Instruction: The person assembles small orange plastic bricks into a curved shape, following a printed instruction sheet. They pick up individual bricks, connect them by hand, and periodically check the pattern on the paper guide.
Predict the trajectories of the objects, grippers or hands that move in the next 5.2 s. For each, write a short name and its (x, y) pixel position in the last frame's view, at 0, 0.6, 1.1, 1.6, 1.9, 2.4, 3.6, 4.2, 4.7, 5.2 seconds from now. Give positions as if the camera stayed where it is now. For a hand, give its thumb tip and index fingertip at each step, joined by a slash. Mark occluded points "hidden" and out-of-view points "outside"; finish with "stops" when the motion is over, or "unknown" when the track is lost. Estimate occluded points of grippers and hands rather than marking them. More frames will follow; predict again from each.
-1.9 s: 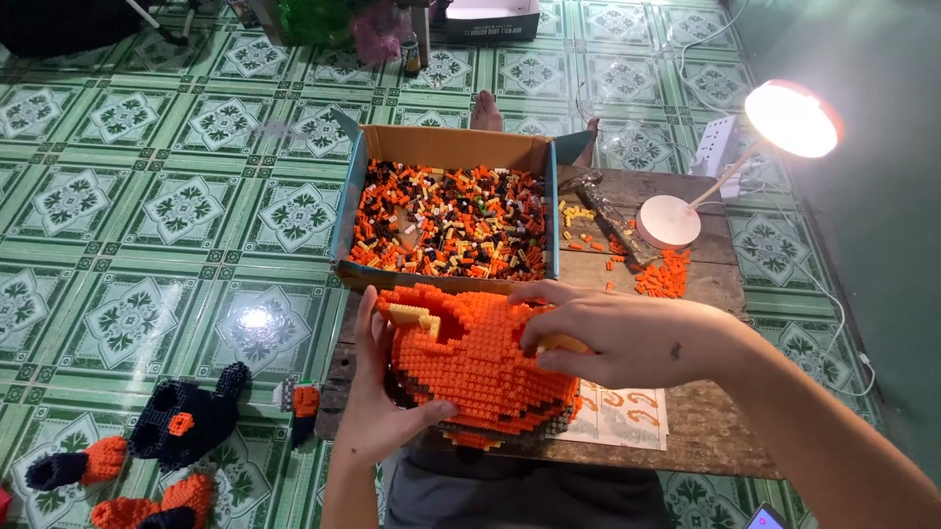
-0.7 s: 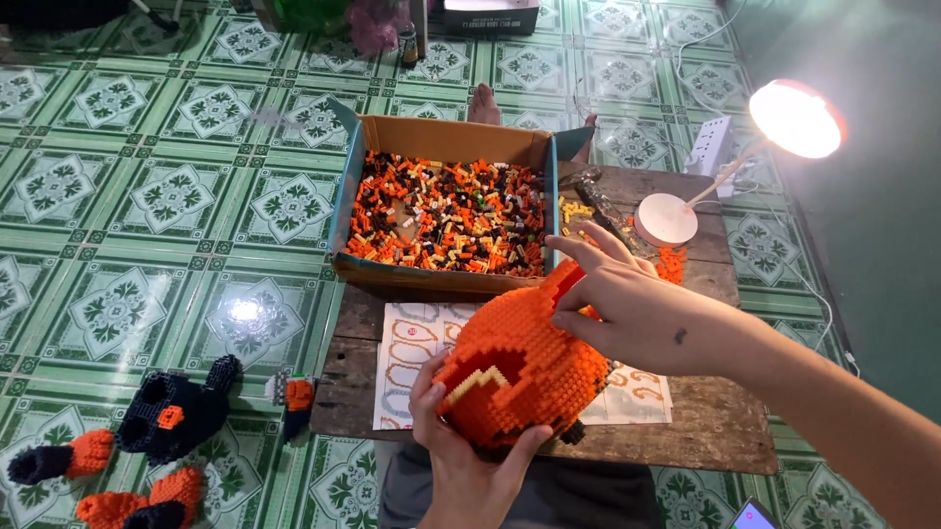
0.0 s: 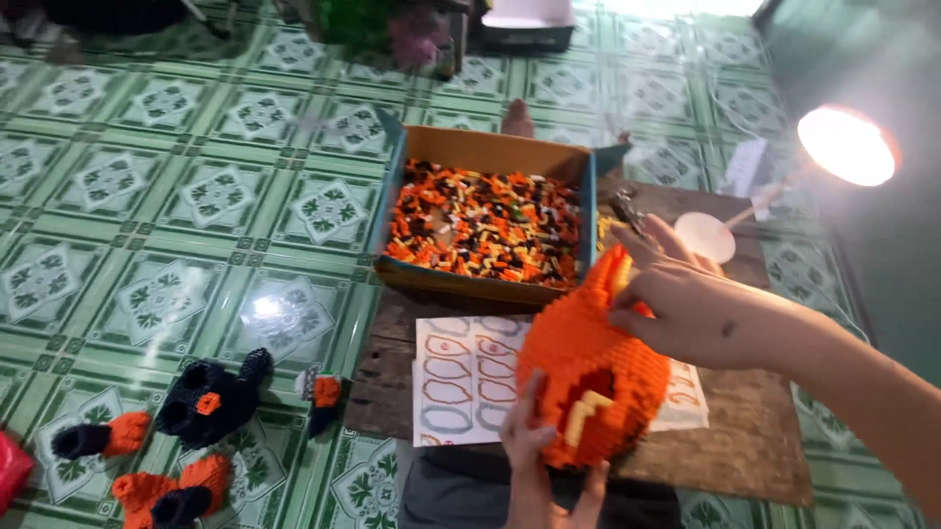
orange brick fox head: (591, 370) (602, 368) (621, 376) (622, 380) (632, 379) (639, 377) (644, 371) (649, 371) stops
left hand: (600, 457)/(557, 432) (616, 458)/(596, 427) (657, 474)/(633, 428) (663, 467)/(634, 423) (685, 478)/(655, 430) (697, 479)/(673, 438) (713, 492)/(691, 436) (708, 498)/(696, 440) (713, 496)/(696, 441) (619, 368)/(595, 301)
right hand: (626, 322)/(623, 321) (635, 326)/(645, 339) (656, 326)/(644, 336) (643, 331)/(655, 357) (657, 336)/(652, 352) (665, 334)/(662, 350) (654, 330)/(674, 361) (656, 322)/(654, 339) (645, 320)/(686, 358) (645, 317)/(689, 347)

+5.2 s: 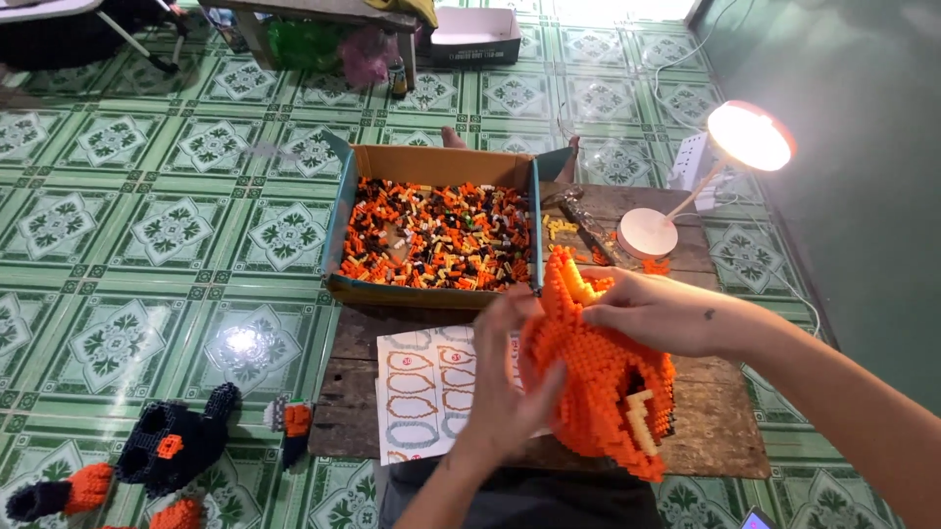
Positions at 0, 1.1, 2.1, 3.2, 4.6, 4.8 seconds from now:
orange brick fox head: (598, 367) (645, 372) (652, 372) (662, 372) (631, 383) (630, 380)
left hand: (565, 366)/(536, 304) (633, 336)/(587, 255) (643, 336)/(604, 255) (661, 339)/(606, 258) (618, 351)/(570, 267) (621, 354)/(568, 268)
right hand: (591, 315)/(632, 340) (649, 317)/(647, 346) (663, 314)/(658, 326) (676, 317)/(664, 322) (616, 339)/(607, 363) (623, 332)/(614, 340)

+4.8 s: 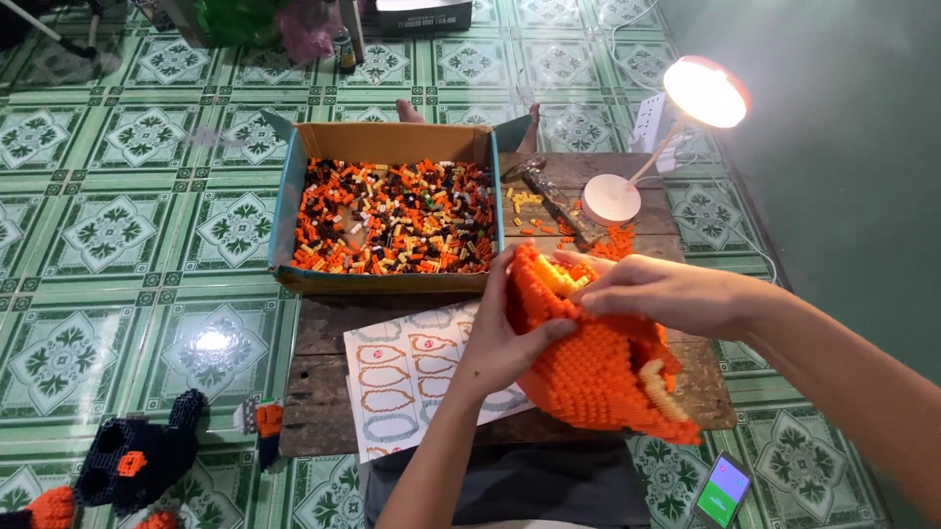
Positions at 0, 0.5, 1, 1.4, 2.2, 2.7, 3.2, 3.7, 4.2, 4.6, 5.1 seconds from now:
orange brick fox head: (597, 350) (587, 352) (587, 352) (583, 352) (587, 358) (573, 350) (556, 350) (522, 347) stops
left hand: (586, 325)/(531, 241) (563, 310)/(520, 241) (567, 306)/(525, 242) (561, 308)/(523, 242) (539, 317)/(488, 242) (566, 421)/(513, 351) (512, 398)/(487, 310) (492, 316)/(448, 248) (536, 269)/(516, 234) (535, 268)/(519, 237) (525, 272)/(524, 231)
right hand: (588, 303)/(582, 311) (580, 329)/(594, 342) (578, 322)/(560, 329) (574, 319)/(582, 345) (597, 337)/(577, 332) (672, 317)/(624, 272) (603, 389)/(609, 306) (561, 390)/(578, 325) stops

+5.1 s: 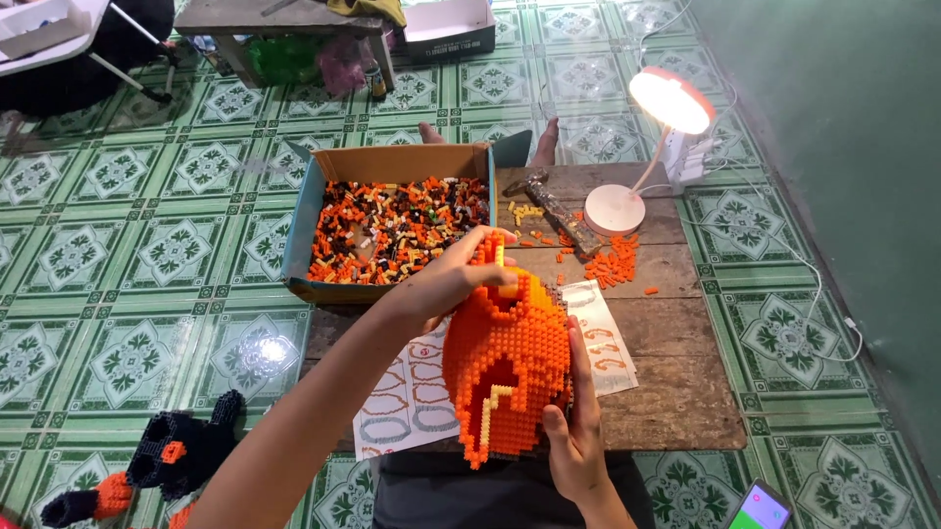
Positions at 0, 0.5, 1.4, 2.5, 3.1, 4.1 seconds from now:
left hand: (509, 281)/(519, 243) (520, 286)/(514, 234) (487, 327)/(520, 290) (473, 289)/(464, 221) (499, 289)/(491, 260) (493, 289)/(486, 257)

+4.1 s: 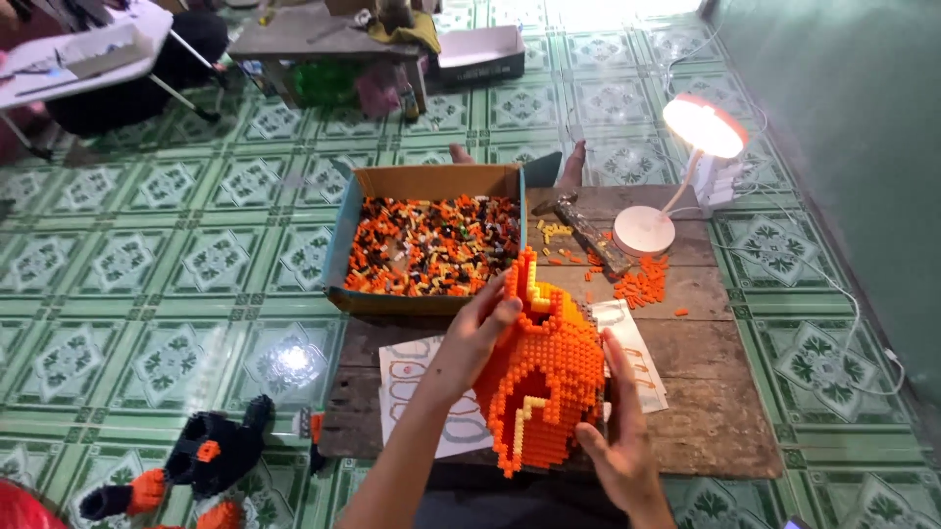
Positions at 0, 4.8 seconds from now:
orange brick fox head: (540, 370) (560, 385)
left hand: (521, 304)/(511, 272) (476, 270)/(513, 268)
right hand: (574, 419)/(603, 339) outside

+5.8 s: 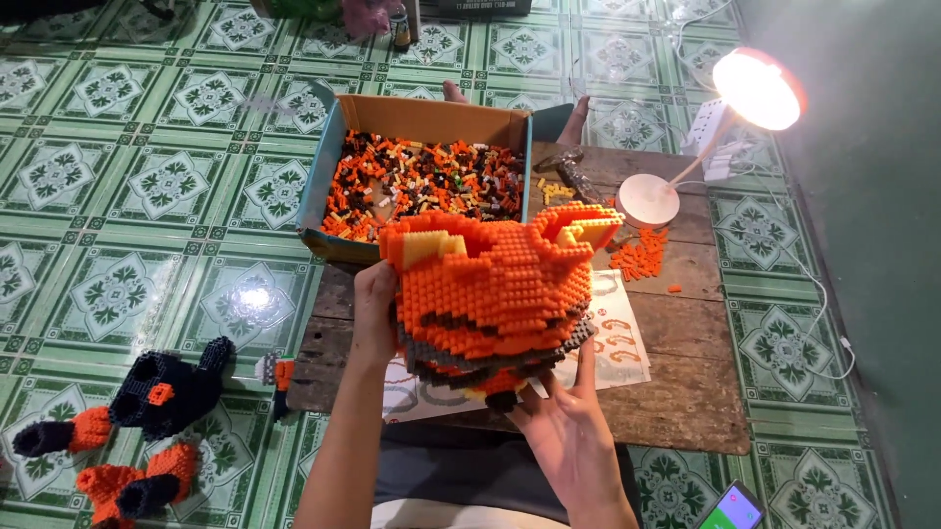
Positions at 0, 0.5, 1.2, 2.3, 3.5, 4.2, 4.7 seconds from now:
orange brick fox head: (493, 306) (469, 297) (473, 315) (458, 329) (459, 321) (460, 329) (456, 334)
left hand: (387, 267)/(412, 280) (363, 248)/(395, 256) (371, 271)/(397, 293) (348, 301)/(367, 296) (506, 327)/(485, 281) (504, 330)/(466, 277) (418, 330)/(390, 278)
right hand: (560, 399)/(583, 326) (529, 416)/(565, 321) (561, 301)/(564, 270) (532, 338)/(516, 315) (524, 333)/(502, 313) (460, 260)/(473, 242) (487, 248)/(468, 212)

